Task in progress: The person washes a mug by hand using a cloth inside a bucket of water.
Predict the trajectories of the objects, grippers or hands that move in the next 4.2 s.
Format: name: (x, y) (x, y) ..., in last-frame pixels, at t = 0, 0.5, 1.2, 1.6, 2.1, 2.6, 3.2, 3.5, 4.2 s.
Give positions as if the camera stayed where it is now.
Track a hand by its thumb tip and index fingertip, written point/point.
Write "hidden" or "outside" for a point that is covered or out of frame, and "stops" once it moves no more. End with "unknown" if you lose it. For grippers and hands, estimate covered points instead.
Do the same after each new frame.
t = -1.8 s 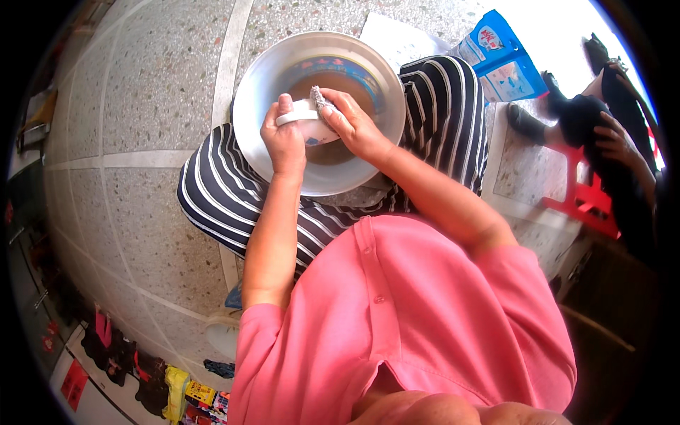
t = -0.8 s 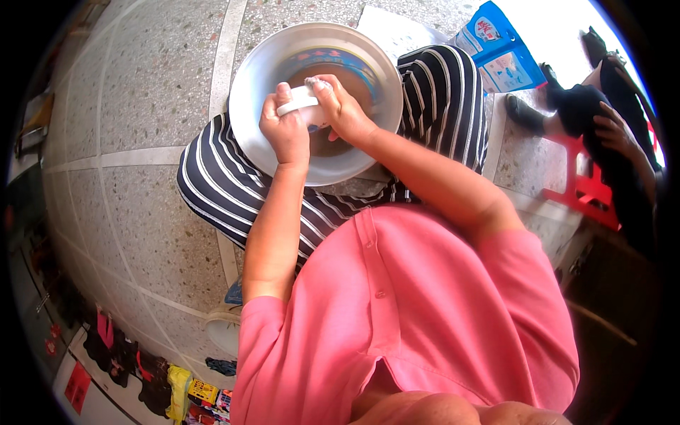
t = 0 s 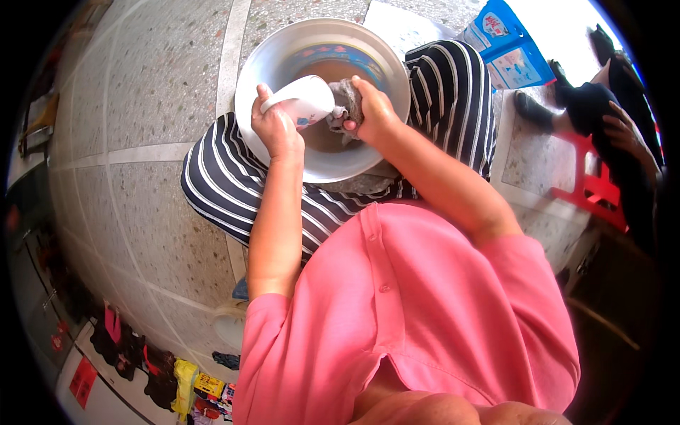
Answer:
white mug with flower pattern: (305, 102) (300, 101) (310, 104) (307, 101) (299, 100) (303, 95) (312, 106) (318, 112) (315, 102)
grey washing cloth: (344, 106) (331, 93) (334, 108) (329, 105) (321, 103) (341, 109) (334, 102) (341, 108) (349, 120)
left hand: (257, 87)/(275, 85) (257, 88)/(270, 90) (280, 82)/(297, 90) (278, 82)/(296, 88) (277, 84)/(286, 83) (256, 81)/(277, 87) (270, 80)/(288, 89) (286, 80)/(298, 92) (282, 77)/(297, 86)
right hand: (355, 81)/(337, 90) (340, 116)/(324, 92) (325, 116)/(327, 81) (323, 94)/(326, 70) (313, 121)/(317, 72) (335, 102)/(333, 96) (336, 101)/(334, 88) (334, 103)/(334, 92) (343, 94)/(340, 95)

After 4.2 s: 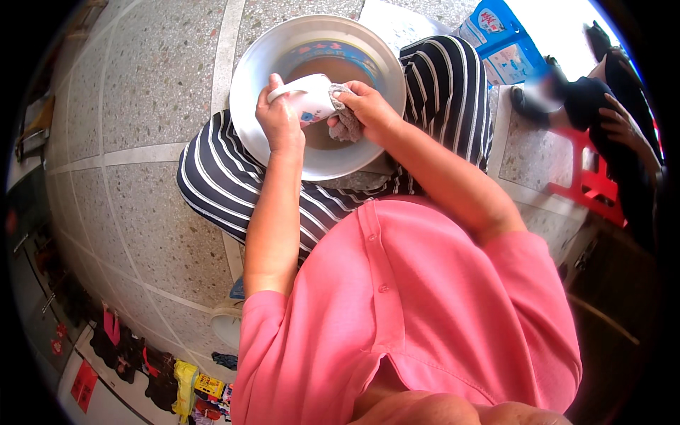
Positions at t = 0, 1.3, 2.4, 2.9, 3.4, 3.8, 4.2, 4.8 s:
white mug with flower pattern: (309, 99) (328, 108) (313, 99) (318, 106) (318, 108) (315, 106) (327, 109) (303, 98)
grey washing cloth: (344, 117) (350, 125) (346, 118) (347, 106) (346, 109) (345, 111) (354, 103) (319, 109)
left hand: (276, 74)/(291, 84) (313, 86)/(312, 104) (269, 83)/(285, 87) (286, 81)/(297, 86) (286, 81)/(300, 93) (283, 81)/(295, 91) (294, 79)/(306, 92) (265, 87)/(281, 89)
right hand: (337, 91)/(335, 91) (341, 80)/(322, 87) (341, 84)/(331, 91) (339, 89)/(340, 87) (338, 93)/(337, 91) (336, 97)/(334, 98) (346, 88)/(344, 87) (321, 100)/(321, 92)

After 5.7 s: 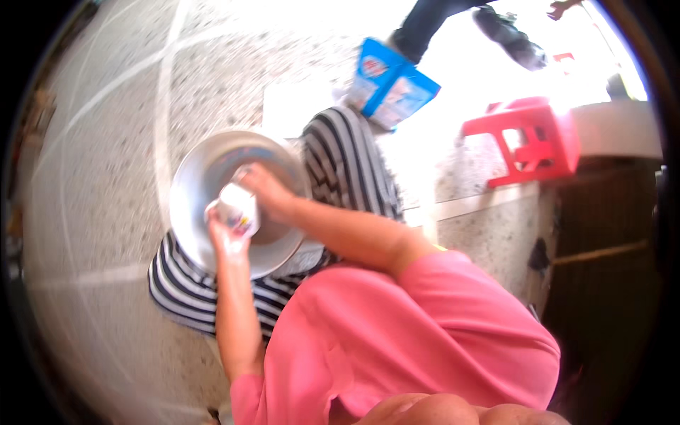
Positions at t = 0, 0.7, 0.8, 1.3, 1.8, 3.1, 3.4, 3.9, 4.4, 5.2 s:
white mug with flower pattern: (238, 208) (223, 206) (230, 202) (248, 204) (222, 199) (227, 189) (243, 196) (250, 223) (246, 199) (238, 203)
grey washing cloth: (240, 176) (249, 213) (251, 191) (254, 177) (252, 205) (242, 162) (242, 167) (251, 184) (259, 175) (252, 186)
left hand: (212, 207)/(224, 197) (191, 206)/(200, 200) (196, 202)/(206, 196) (215, 193)/(231, 186) (206, 198)/(218, 185) (199, 196)/(208, 178) (220, 190)/(230, 180) (233, 186)/(234, 187) (220, 191)/(235, 184) (210, 197)/(215, 188)
right hand: (236, 182)/(233, 179) (242, 191)/(237, 190) (249, 194)/(241, 191) (251, 174)/(239, 168) (246, 191)/(237, 188) (237, 166)/(228, 167) (245, 164)/(235, 170) (243, 193)/(240, 196) (248, 184)/(247, 183) (255, 166)/(248, 177)

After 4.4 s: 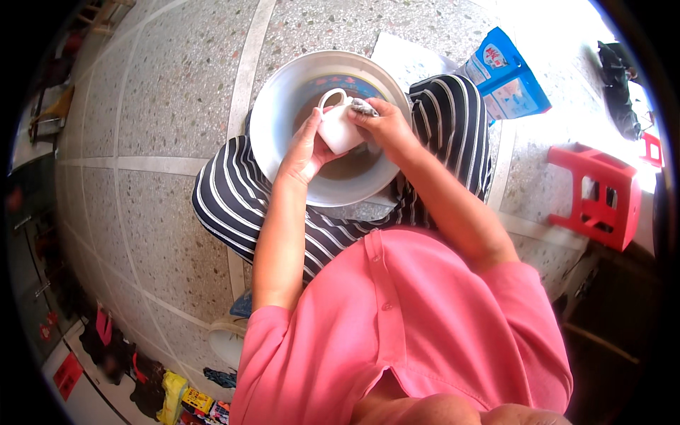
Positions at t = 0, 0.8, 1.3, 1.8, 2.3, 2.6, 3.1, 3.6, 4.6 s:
white mug with flower pattern: (340, 127) (326, 129) (332, 139) (332, 134) (336, 139) (339, 132) (328, 134) (326, 130) (333, 132)
grey washing cloth: (363, 108) (354, 115) (358, 130) (334, 169) (339, 170) (342, 171) (338, 170) (334, 170) hidden
left hand: (318, 109)/(332, 108) (300, 113)/(306, 106) (315, 111)/(326, 117) (314, 109)/(320, 115) (326, 114)/(327, 116) (328, 123)/(328, 114) (307, 111)/(328, 115) (299, 111)/(311, 104) (315, 114)/(319, 107)
right hand: (350, 113)/(347, 112) (367, 97)/(351, 106) (353, 159)/(344, 152) (324, 162)/(317, 153) (335, 167)/(325, 156) (321, 153)/(321, 151) (350, 156)/(340, 151) (321, 161)/(316, 152) (346, 156)/(337, 146)

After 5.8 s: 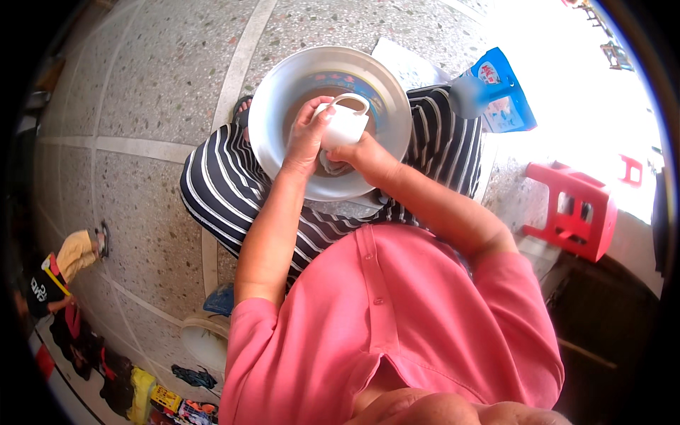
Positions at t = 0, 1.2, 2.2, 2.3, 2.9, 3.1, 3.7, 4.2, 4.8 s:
white mug with flower pattern: (343, 126) (343, 137) (322, 127) (321, 123) (307, 120) (312, 122) (338, 143) (339, 147) (342, 156)
grey washing cloth: (333, 163) hidden (331, 140) (335, 134) (364, 123) (336, 119) hidden hidden hidden
left hand: (332, 108)/(331, 100) (330, 112)/(334, 111) (305, 113)/(314, 113) (298, 105)/(309, 103) (277, 101)/(298, 99) (292, 102)/(302, 100) (333, 119)/(334, 119) (337, 121)/(338, 124) (343, 129)/(341, 132)
right hand: (334, 153)/(325, 139) (343, 172)/(335, 148) (337, 164)/(330, 145) (336, 152)/(333, 133) (360, 118)/(353, 111) (341, 134)/(333, 121) (356, 156)/(356, 153) (349, 163)/(348, 165) (352, 173)/(349, 170)

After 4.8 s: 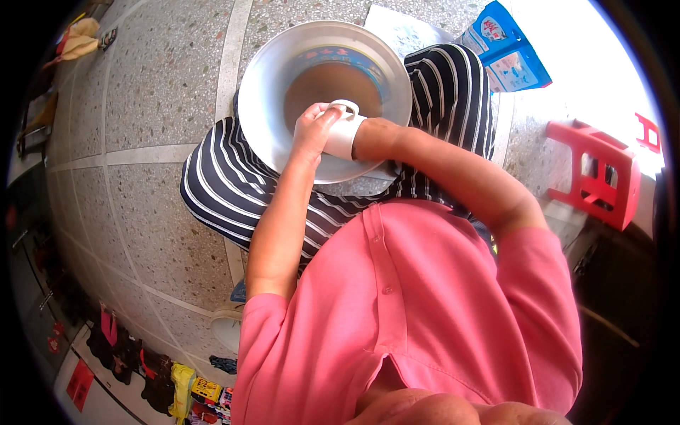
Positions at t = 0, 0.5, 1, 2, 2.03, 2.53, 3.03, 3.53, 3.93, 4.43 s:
white mug with flower pattern: (342, 135) (337, 128) (337, 130) (307, 99) (310, 99) (329, 120) (322, 108) (313, 94) (304, 100) (317, 107)
grey washing cloth: hidden hidden hidden (339, 120) (342, 119) (339, 109) (336, 97) (333, 85) (314, 86) (336, 115)
left hand: (338, 106)/(337, 110) (331, 101)/(332, 106) (334, 103)/(332, 104) (294, 75)/(295, 82) (293, 76)/(294, 83) (311, 108)/(317, 109) (323, 110)/(320, 113) (296, 103)/(297, 97) (314, 107)/(320, 100) (315, 117)/(312, 110)
right hand: (356, 151)/(353, 147) (351, 139)/(351, 135) (344, 148)/(340, 149) (318, 90)/(316, 95) (317, 89)/(316, 94) (335, 93)/(332, 96) (335, 99)/(336, 99) (337, 65)/(328, 65) (321, 121)/(308, 110) (325, 96)/(326, 73)

